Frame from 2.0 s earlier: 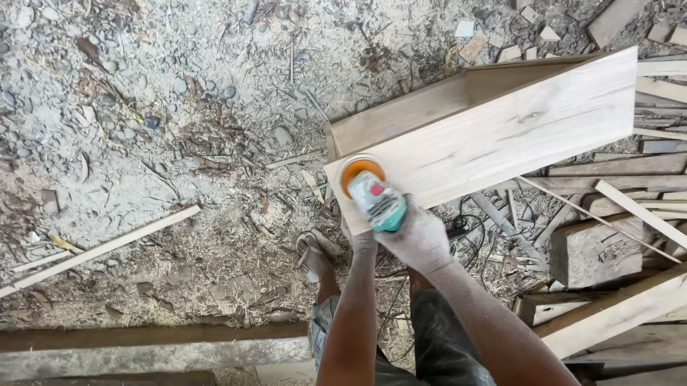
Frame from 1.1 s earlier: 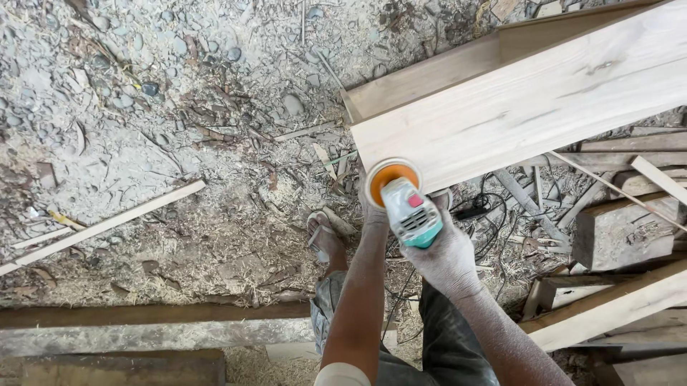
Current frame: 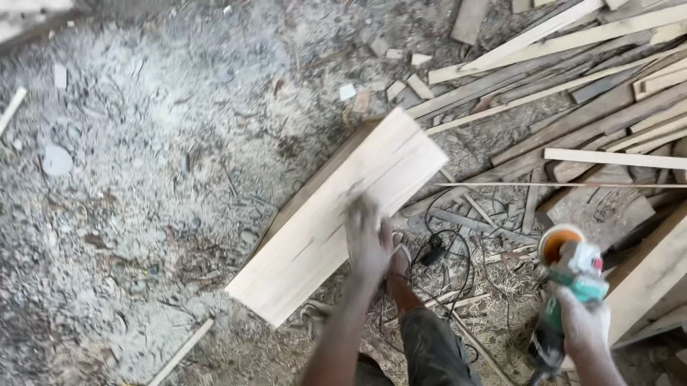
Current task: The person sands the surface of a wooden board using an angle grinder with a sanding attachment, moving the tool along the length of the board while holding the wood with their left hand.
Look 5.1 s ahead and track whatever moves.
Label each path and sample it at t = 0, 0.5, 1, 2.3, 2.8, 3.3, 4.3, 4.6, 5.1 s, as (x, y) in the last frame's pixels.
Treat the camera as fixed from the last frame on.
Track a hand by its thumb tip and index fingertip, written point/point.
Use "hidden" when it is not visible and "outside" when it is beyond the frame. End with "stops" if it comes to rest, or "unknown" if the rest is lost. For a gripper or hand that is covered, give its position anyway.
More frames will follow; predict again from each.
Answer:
light wooden drawer box: (335, 217) (345, 187) (331, 241) (383, 179) (389, 161) (377, 152) (373, 135) (382, 155) (381, 135)
teal angle grinder with orange sanding disc: (572, 287) (550, 303) (522, 286) (499, 271) (379, 256) (293, 277) (274, 277) (258, 236) (279, 281)
left hand: (385, 217)/(377, 203) (375, 100)/(353, 88) (329, 170)/(326, 163) (244, 244)/(240, 241) (307, 278)/(273, 269) (292, 275)/(267, 262) (302, 250)/(279, 257) (289, 263)/(268, 262) (301, 257)/(281, 258)
right hand: (556, 289)/(565, 283) (536, 309)/(539, 309) (511, 295)/(518, 289) (483, 286)/(494, 266) (365, 280)/(379, 249) (300, 308)/(300, 268) (296, 289)/(272, 245) (281, 255)/(254, 217) (299, 294)/(275, 253)

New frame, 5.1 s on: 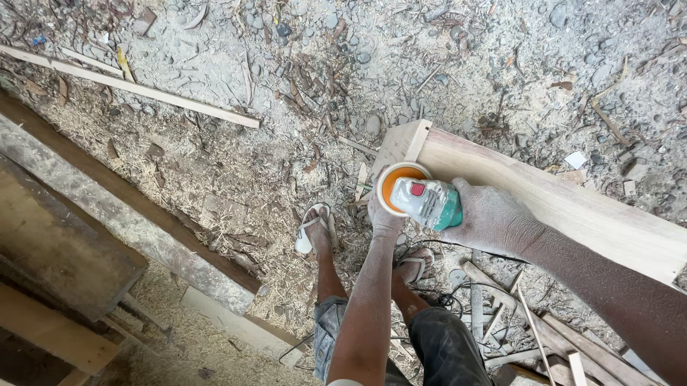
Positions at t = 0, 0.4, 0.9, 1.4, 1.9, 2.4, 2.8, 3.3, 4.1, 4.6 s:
light wooden drawer box: (542, 204) (526, 221) (545, 200) (543, 200) (525, 226) (522, 227) (544, 211) (522, 223) (524, 214) (547, 221)
teal angle grinder with orange sanding disc: (432, 203) (475, 147) (436, 204) (435, 201) (471, 153) (493, 145) (443, 210) (490, 150) (528, 135) (499, 223)
right hand: (443, 231)/(456, 185) (472, 185)/(489, 139) (450, 237)/(465, 194) (450, 227)/(465, 186) (472, 190)/(488, 155) (485, 184)/(504, 148) (457, 239)/(470, 198) (488, 190)/(505, 152) (507, 173)/(523, 145) (475, 238)/(500, 225)

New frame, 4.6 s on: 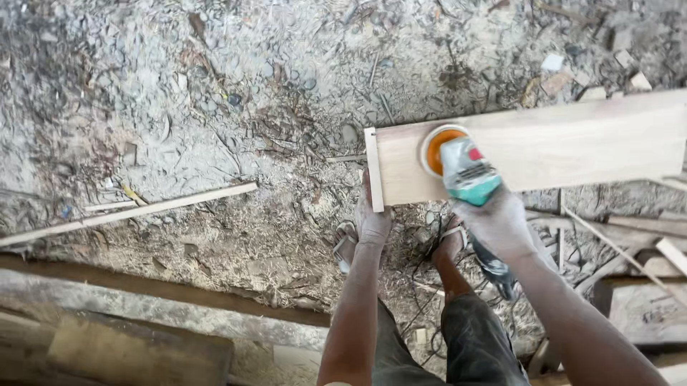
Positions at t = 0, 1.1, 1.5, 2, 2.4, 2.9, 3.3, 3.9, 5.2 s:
light wooden drawer box: (526, 150) (528, 156) (529, 156) (523, 151) (522, 151) (521, 158) (483, 173) (510, 157) (509, 159)
teal angle grinder with orange sanding disc: (470, 178) (492, 187) (476, 171) (439, 163) (421, 160) (465, 170) (536, 177) (450, 157) (484, 154)
left hand: (385, 197)/(365, 169) (387, 204)/(365, 177) (386, 206)/(365, 175) (385, 200)/(364, 171) (386, 199)/(365, 171) (387, 202)/(364, 175) (383, 201)/(371, 192) (379, 202)/(370, 191) (374, 207)/(356, 186)
right hand: (454, 202)/(474, 179) (471, 209)/(491, 195) (455, 193)/(478, 182) (421, 188)/(446, 172) (405, 186)/(433, 172) (445, 193)/(472, 181) (511, 198)/(529, 185) (438, 184)/(458, 169) (463, 179)/(477, 164)

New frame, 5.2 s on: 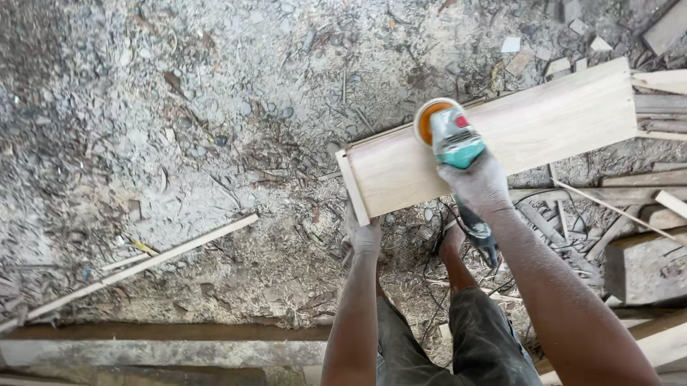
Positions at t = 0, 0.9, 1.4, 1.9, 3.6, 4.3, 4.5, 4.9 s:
light wooden drawer box: (494, 137) (496, 135) (444, 158) (431, 158) (393, 163) (432, 153) (413, 163) (416, 160)
teal angle grinder with orange sanding disc: (457, 144) (459, 149) (567, 118) (518, 129) (547, 117) (467, 144) (517, 127) (480, 156)
left hand: (374, 214)/(352, 198) (371, 212)/(361, 203) (347, 222)/(340, 223) (341, 217)/(335, 213) (290, 235)/(310, 211) (336, 214)/(309, 204) stops
right hand: (443, 174)/(455, 154) (446, 176)/(472, 158) (542, 141)/(557, 127) (504, 160)/(516, 145) (534, 145)/(548, 136) (469, 170)/(487, 154) (508, 151)/(528, 143) (473, 178)/(494, 166)

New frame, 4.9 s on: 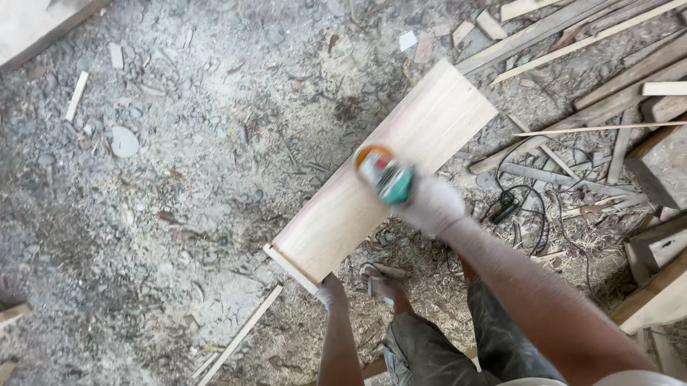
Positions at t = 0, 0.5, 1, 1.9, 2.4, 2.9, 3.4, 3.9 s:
light wooden drawer box: (376, 177) (370, 178) (370, 175) (360, 182) (367, 171) (407, 136) (415, 122) (415, 123)
teal angle grinder with orange sanding disc: (391, 179) (438, 166) (434, 163) (411, 199) (482, 124) (407, 195) (365, 229) (409, 199)
left hand: (320, 262)/(301, 262) (313, 263)/(294, 264) (313, 262)/(296, 264) (312, 263)/(295, 262) (315, 259)/(301, 256) (334, 246)/(334, 246) (349, 232)/(341, 230) (348, 235)/(339, 232)
right hand: (390, 205)/(412, 178) (439, 194)/(462, 164) (435, 194)/(460, 168) (422, 226)/(442, 198) (473, 156)/(498, 131) (405, 226)/(427, 198) (368, 258)/(383, 224) (409, 231)/(423, 200)

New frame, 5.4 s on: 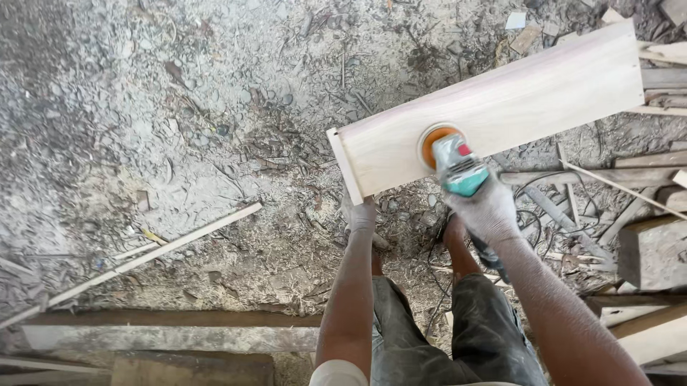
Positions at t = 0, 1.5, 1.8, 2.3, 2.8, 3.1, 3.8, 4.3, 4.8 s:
light wooden drawer box: (492, 109) (503, 106) (506, 104) (506, 106) (502, 105) (502, 108) (504, 110) (487, 130) (468, 115)
teal angle grinder with orange sanding disc: (462, 170) (418, 201) (476, 180) (400, 180) (417, 177) (400, 174) (403, 157) (549, 124) (486, 146)
left hand: (368, 193)/(352, 184) (374, 181)/(364, 180) (374, 189)/(363, 182) (378, 186)/(365, 186) (369, 185)/(353, 166) (373, 186)/(352, 165) (376, 192)/(353, 172) (374, 195)/(361, 189) (358, 191)/(347, 192)
right hand: (447, 197)/(469, 177) (405, 227)/(433, 204) (451, 206)/(475, 193) (390, 208)/(415, 184) (401, 205)/(426, 182) (391, 200)/(419, 181) (392, 183)/(420, 165) (519, 149)/(538, 140) (474, 171)/(500, 156)

